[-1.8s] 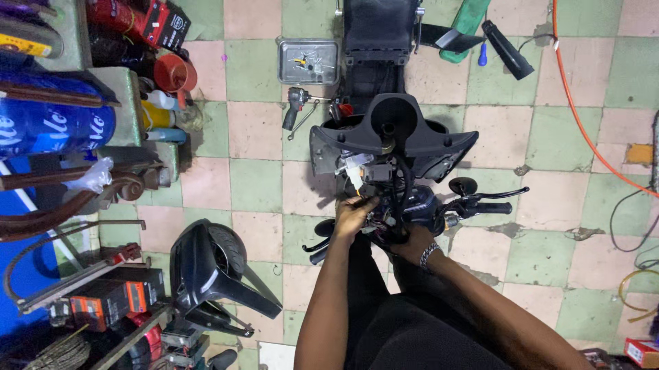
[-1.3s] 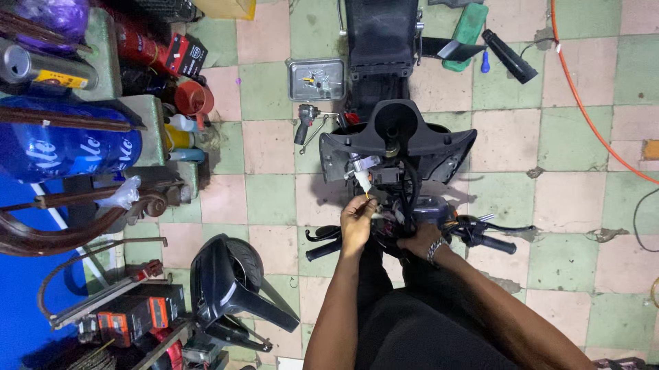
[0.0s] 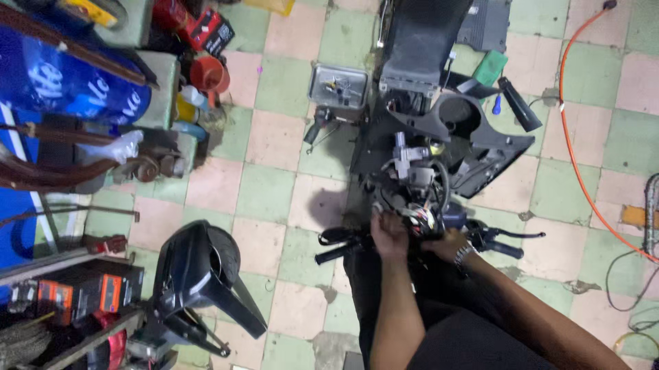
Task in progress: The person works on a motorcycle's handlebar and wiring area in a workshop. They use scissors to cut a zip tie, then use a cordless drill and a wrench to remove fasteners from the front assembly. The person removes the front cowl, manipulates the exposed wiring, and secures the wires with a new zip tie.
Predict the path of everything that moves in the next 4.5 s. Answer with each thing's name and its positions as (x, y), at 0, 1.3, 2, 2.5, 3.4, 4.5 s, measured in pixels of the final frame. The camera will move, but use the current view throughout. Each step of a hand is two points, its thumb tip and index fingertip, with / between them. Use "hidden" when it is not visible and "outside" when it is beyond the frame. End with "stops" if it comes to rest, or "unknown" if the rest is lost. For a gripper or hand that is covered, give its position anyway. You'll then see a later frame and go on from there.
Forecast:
black handlebar assembly: (420, 238) (430, 249) (422, 251) (412, 263) (410, 272) (411, 267)
left hand: (374, 207)/(379, 215) (391, 253)/(386, 254) (407, 264)/(395, 249) (407, 288)/(386, 255) (398, 281)/(395, 265) (390, 271)/(389, 272)
right hand: (413, 243)/(430, 239) (439, 260)/(451, 252) (432, 265)/(444, 259) (405, 261)/(414, 265) (405, 243)/(415, 256) (428, 263)/(441, 248)

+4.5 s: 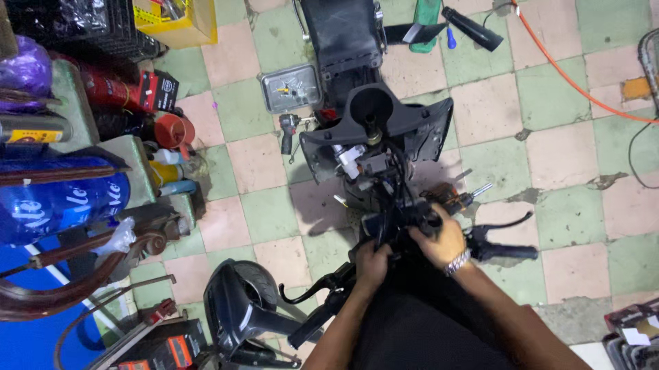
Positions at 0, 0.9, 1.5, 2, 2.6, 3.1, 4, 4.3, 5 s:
black handlebar assembly: (402, 236) (386, 228) (383, 238) (377, 235) (374, 234) (379, 235) (373, 220) (374, 214) hidden
wire bundle with connectors: (383, 191) (375, 166) (369, 198) stops
left hand: (387, 246)/(388, 246) (363, 216)/(362, 218) (355, 217)/(356, 224) (362, 223)/(365, 229) (359, 232)/(357, 235) (375, 243)/(368, 234) (365, 224)/(358, 211) (356, 224)/(344, 211) (528, 276)/(522, 283)
right hand: (411, 229)/(419, 210) (363, 184)/(385, 174) (378, 205)/(385, 187) (384, 225)/(389, 212) (378, 245)/(381, 230) (384, 252)/(394, 233) (370, 237)/(377, 224) (377, 242)/(387, 230) (540, 358)/(535, 349)

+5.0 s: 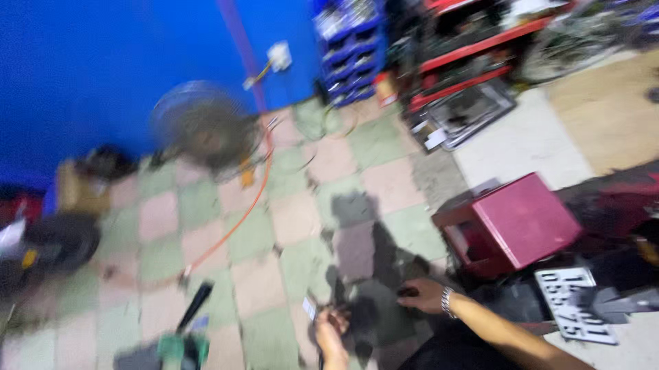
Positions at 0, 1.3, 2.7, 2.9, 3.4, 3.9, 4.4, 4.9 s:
white zip tie: hidden hidden (352, 233) (361, 290) outside (377, 327) (373, 331) outside
left hand: (327, 306)/(338, 304) outside (414, 193)/(419, 200) (406, 236)/(403, 250) outside outside outside outside
right hand: (397, 294)/(398, 286) outside (368, 224)/(375, 229) (365, 285)/(374, 287) outside (379, 341)/(403, 343) (385, 348)/(412, 351) outside

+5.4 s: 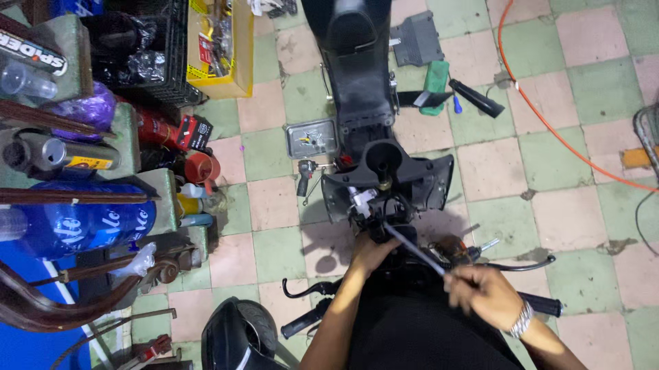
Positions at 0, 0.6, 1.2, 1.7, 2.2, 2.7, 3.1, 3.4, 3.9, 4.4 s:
white zip tie: (422, 255) (420, 266) (415, 272) (412, 291) (408, 291) (406, 290) (381, 242) (374, 237) (378, 240) (366, 230)
wire bundle with connectors: (379, 224) (381, 228) (379, 226) (383, 239) (380, 235) (381, 237) (381, 229) stops
left hand: (403, 239)/(394, 226) (390, 247)/(383, 232) (388, 243)/(378, 229) (383, 258)/(382, 245) (370, 241)/(376, 238) (379, 239)/(376, 233) (337, 209)/(338, 211) (333, 208)/(334, 205) (342, 212)/(343, 210) (334, 211)/(335, 214)
right hand: (448, 278)/(444, 286) (447, 289)/(449, 301) (420, 280)/(422, 284) (406, 279)/(407, 293) (406, 290)/(404, 294) (411, 302)/(409, 302) (400, 272)/(398, 281) (399, 267)/(403, 269) (397, 284)/(401, 280) (394, 279)/(389, 261)

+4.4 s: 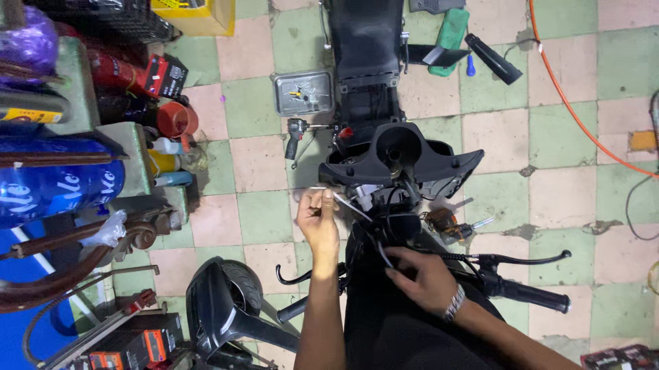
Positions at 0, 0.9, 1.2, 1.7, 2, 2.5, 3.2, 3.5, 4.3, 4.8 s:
white zip tie: (364, 217) (385, 241) (376, 243) (366, 251) (364, 249) (375, 239) (386, 229) (384, 230) (400, 234) (385, 217)
left hand: (330, 193)/(330, 196) (372, 212)/(368, 206) (372, 212)/(368, 209) (365, 218)/(361, 216) (363, 213)/(361, 212) (339, 197)/(338, 190) (345, 187)/(353, 196) (349, 192)/(358, 192) (345, 189)/(355, 185) (355, 183)/(355, 174)
right hand: (391, 272)/(387, 251) (397, 214)/(394, 229) (376, 218)/(375, 204) (364, 226)/(363, 228) (366, 224)/(366, 226) (374, 211)/(377, 217) (371, 205)/(379, 203) (370, 198)/(378, 189) (401, 214)/(401, 211) (380, 190)/(377, 170)

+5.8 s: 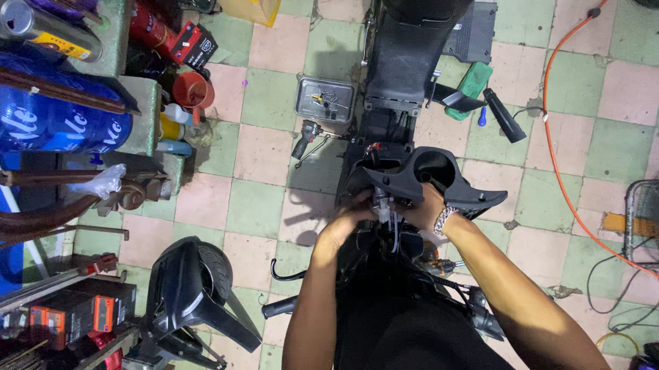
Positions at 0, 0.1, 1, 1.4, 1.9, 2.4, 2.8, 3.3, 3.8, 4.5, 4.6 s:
white zip tie: (395, 234) (396, 234) (404, 233) (401, 231) (396, 226) (393, 226) (393, 223) (394, 221) (407, 274) (488, 269) (467, 262)
left hand: (375, 216)/(379, 191) (379, 222)/(377, 190) (389, 216)/(379, 188) (367, 187)/(369, 188) (366, 181)/(370, 191) (357, 189)/(365, 187) (361, 187)/(369, 185) (363, 189)/(365, 197) (366, 189)/(369, 182) (330, 279)/(324, 268) (336, 293)/(333, 278)
right hand: (392, 206)/(391, 191) (392, 208)/(391, 191) (394, 210)/(390, 192) (390, 208)/(389, 196) (384, 206)/(386, 192) (383, 203)/(385, 192) (388, 197)/(389, 190) (386, 196)/(386, 192) (400, 209)/(405, 194) (504, 299)/(508, 309) (488, 295)/(490, 302)

